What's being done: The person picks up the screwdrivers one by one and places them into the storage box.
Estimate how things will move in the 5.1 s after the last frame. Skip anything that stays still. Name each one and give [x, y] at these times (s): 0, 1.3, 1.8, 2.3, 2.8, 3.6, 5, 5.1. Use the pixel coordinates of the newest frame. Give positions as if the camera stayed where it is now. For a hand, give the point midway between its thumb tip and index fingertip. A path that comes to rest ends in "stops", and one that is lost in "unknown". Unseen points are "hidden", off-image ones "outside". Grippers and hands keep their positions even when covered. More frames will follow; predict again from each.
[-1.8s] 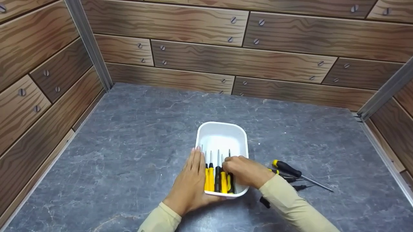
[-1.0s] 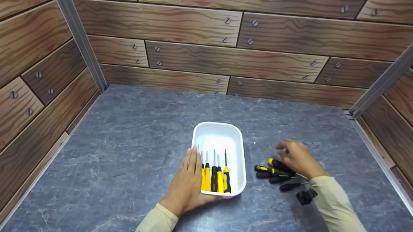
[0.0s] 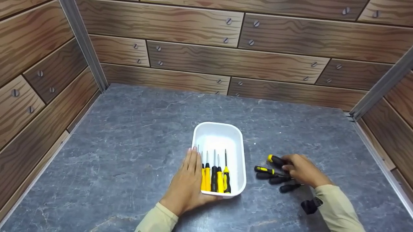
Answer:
large black screwdriver with yellow cap: [285, 166] [232, 158] [230, 161] [230, 164] [229, 164] [233, 171] stops
small black screwdriver with yellow stripe: [269, 171] [269, 171] [269, 171] [269, 171] [269, 171] hidden [263, 146] [255, 145]
right hand: [284, 166] [237, 165] [238, 173] [237, 177] [236, 177] [244, 159] [266, 150] [259, 150]

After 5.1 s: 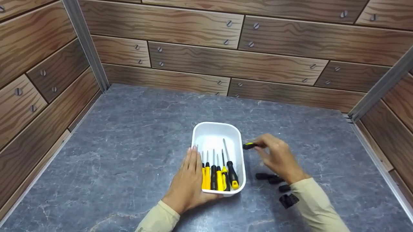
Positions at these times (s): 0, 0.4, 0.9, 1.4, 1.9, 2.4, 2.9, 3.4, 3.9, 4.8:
small black screwdriver with yellow stripe: [254, 145] [214, 165] [206, 173] stops
small black screwdriver: [267, 177] [267, 177] [267, 177] [267, 177] [267, 177] [267, 176] [265, 166] [232, 158] [212, 173] [211, 171]
right hand: [258, 150] [222, 164] [214, 172] [222, 164] [264, 163] [265, 177] [265, 166] [238, 159] [220, 176] [243, 162]

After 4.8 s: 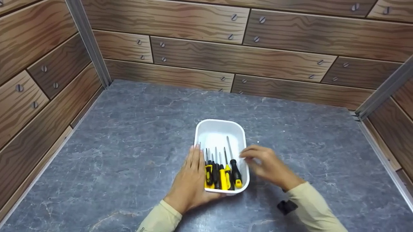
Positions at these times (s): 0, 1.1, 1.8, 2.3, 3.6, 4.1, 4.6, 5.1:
small black screwdriver: hidden [282, 178] [258, 151] [223, 168] stops
small black screwdriver: [295, 189] [295, 189] [295, 189] [295, 189] [295, 189] [303, 192] [277, 171] [236, 181]
right hand: [247, 161] [283, 179] [260, 155] [233, 168] [275, 167] [293, 187] [267, 164] [236, 176]

